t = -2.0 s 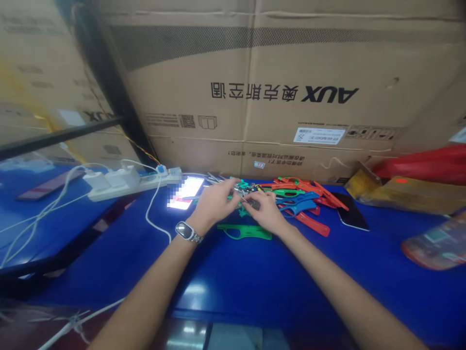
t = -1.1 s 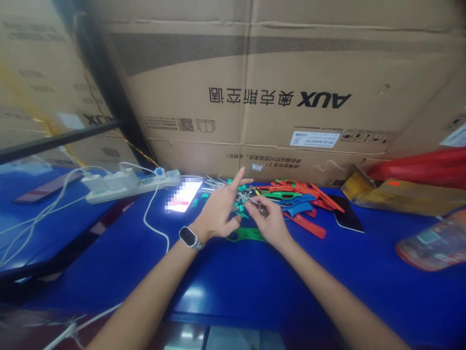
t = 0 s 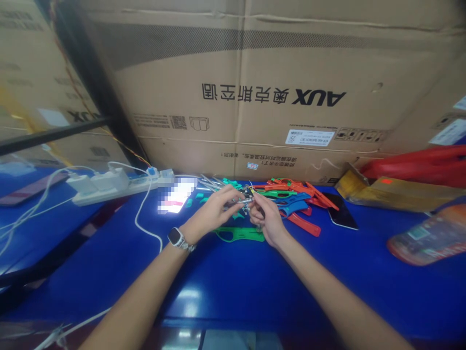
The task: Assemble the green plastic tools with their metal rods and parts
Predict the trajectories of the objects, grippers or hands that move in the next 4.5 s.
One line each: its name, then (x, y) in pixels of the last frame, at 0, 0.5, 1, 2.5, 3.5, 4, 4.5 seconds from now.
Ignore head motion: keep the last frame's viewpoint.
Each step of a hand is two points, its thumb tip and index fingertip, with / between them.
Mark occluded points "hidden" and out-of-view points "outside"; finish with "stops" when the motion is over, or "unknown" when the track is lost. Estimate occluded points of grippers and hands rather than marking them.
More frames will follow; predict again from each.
silver metal tube: (239, 203) (240, 201) (225, 201) (222, 202) (219, 200) (222, 201) (226, 202)
left hand: (243, 204)/(245, 204) (246, 207)/(244, 204) (232, 199)/(219, 210) (230, 201)/(219, 213) (229, 197)/(219, 208) (228, 201)/(221, 216) (229, 203)/(221, 215)
right hand: (253, 193)/(251, 206) (254, 194)/(248, 208) (244, 201)/(246, 208) (250, 221)/(248, 212) (248, 206)/(252, 207) (245, 211)/(238, 204) (234, 212)/(234, 213)

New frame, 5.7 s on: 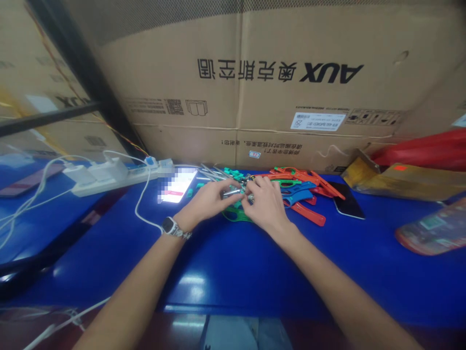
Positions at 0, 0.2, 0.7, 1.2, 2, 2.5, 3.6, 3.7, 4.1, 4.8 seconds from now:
left hand: (242, 196)/(241, 191) (240, 191)/(241, 195) (229, 199)/(237, 194) (228, 201)/(236, 198) (233, 201)/(236, 197) (233, 201)/(236, 198) (229, 197)/(233, 194) (229, 197)/(232, 193) (229, 197)/(232, 194) (236, 198)/(236, 195)

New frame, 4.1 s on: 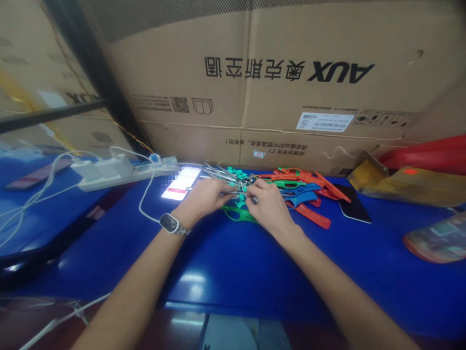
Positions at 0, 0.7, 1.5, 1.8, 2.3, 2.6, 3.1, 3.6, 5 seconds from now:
silver metal tube: (231, 193) (234, 195) (232, 193) (230, 192) (228, 190) (229, 191) (230, 194) (230, 196) (234, 208)
small black igniter part with wire: (254, 199) (252, 200) (254, 202) (258, 199) (259, 203) (260, 202) (260, 203) (259, 207) (258, 215)
left hand: (232, 196)/(235, 193) (239, 197)/(239, 194) (238, 193)/(230, 198) (238, 190)/(226, 199) (239, 185)/(228, 199) (239, 184)/(229, 202) (243, 190)/(229, 207) (243, 198)/(235, 199) (238, 212)/(243, 212)
right hand: (250, 196)/(246, 200) (248, 197)/(242, 196) (241, 207)/(239, 193) (245, 201)/(247, 190) (244, 199)/(242, 200) (246, 198)/(244, 200) (245, 199)/(245, 205) (246, 208)/(243, 203) (246, 216)/(243, 215)

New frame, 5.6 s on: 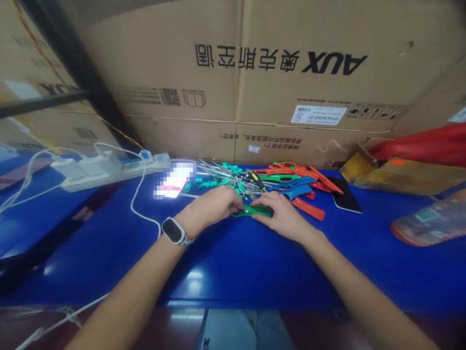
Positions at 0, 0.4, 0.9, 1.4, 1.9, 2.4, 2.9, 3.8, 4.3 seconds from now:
small black igniter part with wire: (260, 209) (261, 210) hidden hidden hidden (247, 209) hidden hidden hidden
left hand: (234, 209)/(242, 212) (238, 209)/(244, 213) (238, 210)/(244, 216) (225, 199)/(231, 195) (215, 203)/(223, 202) (229, 197)/(234, 195) (244, 209)/(247, 203) (244, 213)/(243, 208) (245, 212)/(245, 208)
right hand: (252, 216)/(249, 208) (254, 215)/(248, 210) (253, 217)/(246, 211) (256, 217)/(249, 214) (255, 209)/(248, 205) (251, 194)/(252, 192) (255, 203)/(251, 201) (255, 204)/(254, 207) (256, 204)/(253, 202)

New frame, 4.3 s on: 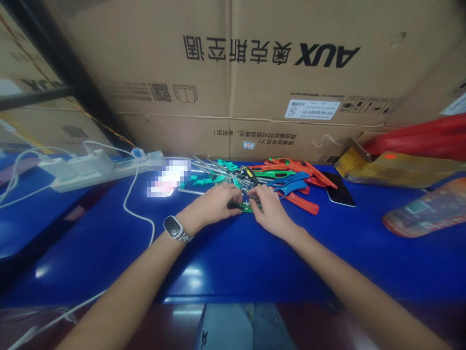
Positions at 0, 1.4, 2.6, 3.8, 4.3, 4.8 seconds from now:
green plastic tool shell (open half): (246, 207) (247, 206) (237, 205) (240, 204) stops
left hand: (240, 209)/(240, 205) (238, 210)/(241, 196) (208, 200)/(216, 201) (224, 202)/(226, 203) stops
right hand: (251, 201)/(248, 198) (259, 200)/(257, 199) (230, 208)/(233, 203) (235, 208)/(237, 203) stops

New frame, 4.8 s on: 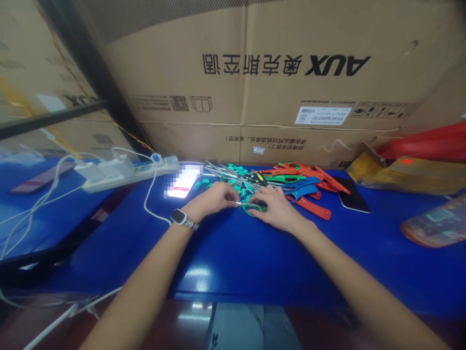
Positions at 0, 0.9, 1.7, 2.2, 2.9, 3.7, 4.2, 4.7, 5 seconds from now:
green plastic tool shell (open half): (253, 207) (270, 211) (270, 211) (270, 211) (270, 211) (259, 213) stops
green plastic tool shell (cover half): (289, 181) (289, 181) (291, 177) (343, 178) (264, 179) (262, 213) (263, 211) (268, 211) (267, 212)
left hand: (237, 204)/(239, 204) (249, 183)/(248, 187) (266, 182)/(265, 187) (273, 186)/(276, 183) (245, 196)/(250, 199) (241, 196)/(241, 199) (240, 210)/(244, 203) (240, 206)/(247, 202) (239, 206)/(246, 203)
right hand: (248, 211)/(250, 206) (279, 184)/(276, 186) (286, 178)/(285, 179) (294, 182)/(285, 171) (256, 194)/(254, 182) (262, 216)/(256, 207) (263, 215)/(256, 205) (266, 213)/(259, 205) (265, 216)/(259, 209)

